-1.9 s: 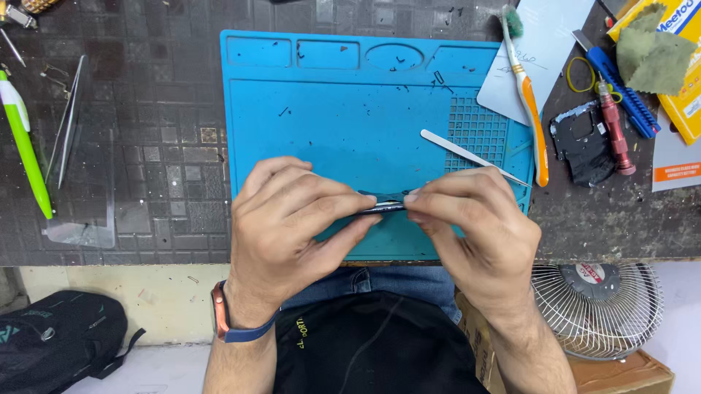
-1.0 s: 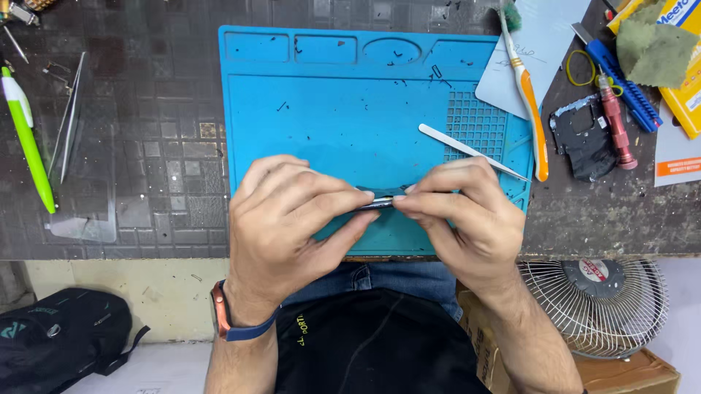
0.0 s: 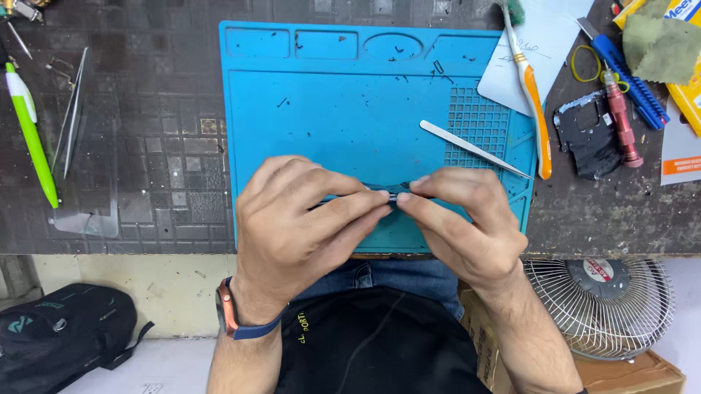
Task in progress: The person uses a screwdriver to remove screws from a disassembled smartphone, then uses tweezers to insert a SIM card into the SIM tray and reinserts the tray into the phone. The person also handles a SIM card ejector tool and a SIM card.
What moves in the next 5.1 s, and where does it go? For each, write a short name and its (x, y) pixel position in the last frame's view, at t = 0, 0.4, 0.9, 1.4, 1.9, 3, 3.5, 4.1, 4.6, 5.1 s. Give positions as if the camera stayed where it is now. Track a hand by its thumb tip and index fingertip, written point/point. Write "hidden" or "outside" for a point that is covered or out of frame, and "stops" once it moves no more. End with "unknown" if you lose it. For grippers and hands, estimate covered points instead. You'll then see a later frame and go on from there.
dark smartphone: (386, 193) (384, 188) (387, 191) (385, 191) (384, 192) (375, 197) (384, 194) (370, 192) stops
flat silver tweezers: (473, 149) (473, 149) (473, 149) (473, 149) (473, 149) (473, 149) (472, 143) (507, 203) (499, 203) (510, 218)
right hand: (409, 201)/(405, 195) (407, 204)/(402, 193) (400, 197)/(415, 189) (402, 197)/(406, 187) (400, 206)/(403, 190) (437, 218)/(444, 208) (491, 165)/(490, 144) (463, 208)/(494, 197) (449, 204)/(482, 197) (452, 212)/(490, 205)

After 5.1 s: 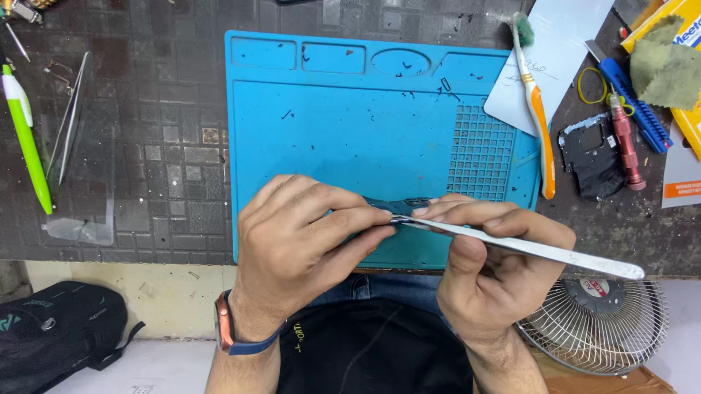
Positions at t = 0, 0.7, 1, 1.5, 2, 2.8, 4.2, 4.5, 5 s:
dark smartphone: (379, 208) (378, 207) (378, 206) (378, 207) (379, 207) (379, 208) (292, 195) (313, 205) (367, 218)
flat silver tweezers: (520, 246) (511, 244) (512, 245) (516, 241) (516, 244) (505, 244) (509, 175) (488, 181) (488, 181)
left hand: (388, 229)/(378, 215) (388, 230)/(377, 214) (389, 229)/(376, 214) (389, 229)/(376, 214) (389, 229)/(376, 214) (388, 230)/(373, 211) (295, 206)/(266, 180) (317, 213)/(296, 191) (369, 229)/(356, 209)
right hand: (460, 234)/(499, 228) (449, 229)/(486, 218) (448, 230)/(485, 220) (455, 228)/(492, 218) (456, 230)/(494, 222) (448, 233)/(485, 222) (506, 193)/(517, 183) (461, 216)/(471, 204) (435, 233)/(442, 223)

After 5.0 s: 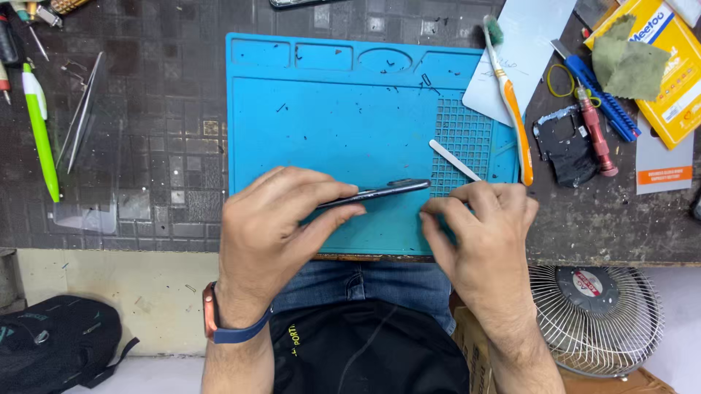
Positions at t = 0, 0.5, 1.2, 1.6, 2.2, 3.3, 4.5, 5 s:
dark smartphone: (357, 197) (391, 201) (391, 202) (388, 205) (391, 204) (393, 203) (390, 205) (386, 208)
left hand: (359, 208)/(346, 188) (388, 214)/(379, 195) (389, 216)/(380, 195) stops
right hand: (425, 221)/(430, 209) (492, 241)/(498, 241) (563, 274)/(524, 298) (497, 271)/(479, 271) (458, 272)/(475, 268) (439, 256)/(458, 244) (415, 228)/(430, 212) (408, 223)/(411, 200)

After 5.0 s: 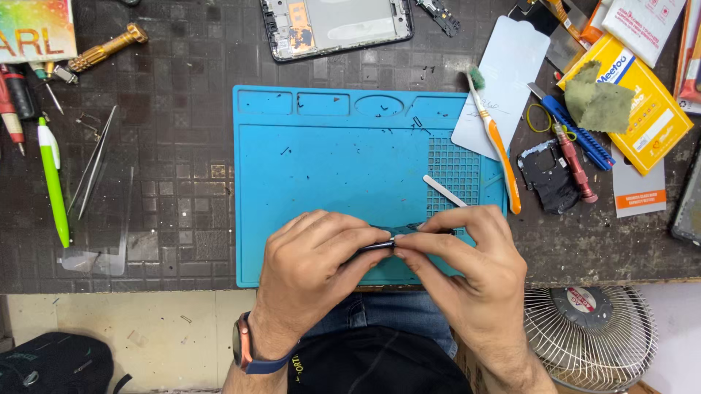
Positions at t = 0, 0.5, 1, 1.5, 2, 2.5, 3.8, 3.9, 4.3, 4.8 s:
dark smartphone: (383, 242) (381, 245) (380, 242) (381, 240) (378, 240) (377, 240) (382, 253) (383, 248) (402, 232) (425, 224)
left hand: (385, 252)/(379, 234) (386, 253)/(379, 236) (388, 252)/(378, 234) (383, 250)/(377, 233) (387, 250)/(377, 232) (385, 249)/(376, 231) (362, 260)/(368, 236) (363, 260)/(374, 234) (388, 248)/(413, 228) (433, 245)/(470, 150)
right hand: (404, 254)/(405, 234) (402, 253)/(407, 235) (408, 256)/(405, 233) (412, 262)/(395, 240) (407, 250)/(406, 233) (398, 246)/(405, 232) (463, 234)/(462, 229) (451, 248)/(453, 244) (407, 271)/(419, 267) (448, 242)/(449, 241)

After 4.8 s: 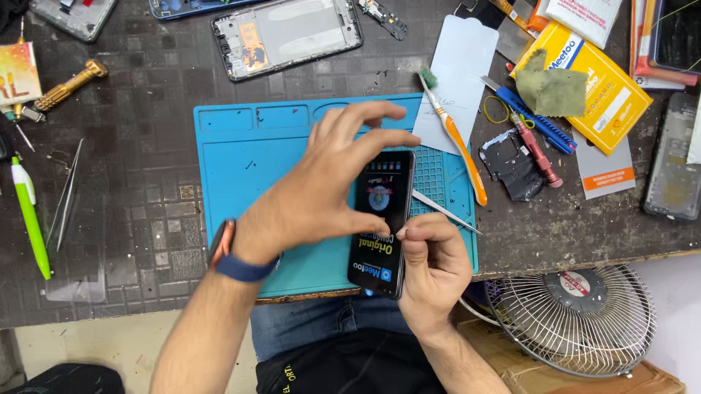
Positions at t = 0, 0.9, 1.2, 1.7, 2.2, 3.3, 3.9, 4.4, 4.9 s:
dark smartphone: (381, 222) (355, 223) (344, 213) (358, 219) (355, 230) (343, 231) (342, 231) (343, 228) (349, 227)
left hand: (389, 241)/(408, 148) (343, 264)/(339, 233) (327, 239)/(320, 222) (336, 241)/(335, 225) (338, 254)/(336, 235) (338, 253)/(305, 190) (337, 254)/(310, 198) (334, 252)/(311, 207) (331, 245)/(309, 214)
right hand: (407, 237)/(409, 236) (397, 247)/(394, 238) (410, 263)/(411, 253) (401, 261)/(409, 263) (365, 256)/(369, 251) (341, 253)/(338, 241) (335, 246)/(337, 238) (335, 248)/(331, 234) (344, 254)/(327, 241)

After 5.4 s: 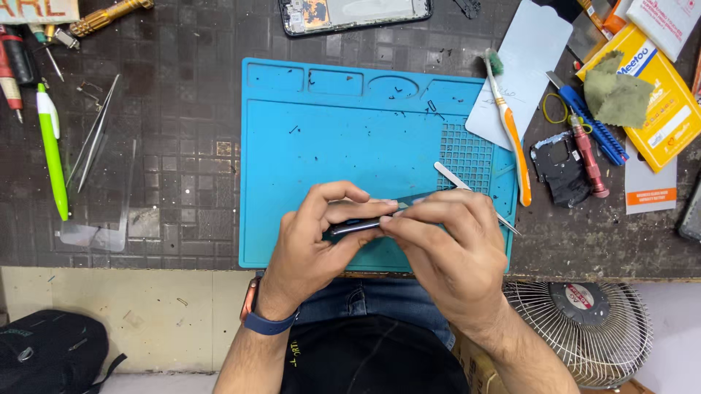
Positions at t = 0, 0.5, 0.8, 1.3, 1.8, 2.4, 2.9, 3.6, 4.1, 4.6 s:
left hand: (378, 226)/(361, 194) (376, 225)/(360, 196) (381, 230)/(363, 201) (381, 231)/(359, 202) (378, 234)/(357, 204) (382, 231)/(361, 204) (381, 230)/(358, 206) (379, 228)/(354, 206) (378, 227)/(353, 208) (380, 234)/(379, 217)
right hand: (390, 233)/(390, 218) (399, 228)/(414, 217) (461, 171)/(465, 152) (392, 178)/(388, 173) (396, 159)/(389, 148) (458, 260)/(487, 252) (452, 268)/(494, 265) (395, 239)/(402, 230) (391, 239)/(398, 236) (394, 234)/(400, 227)

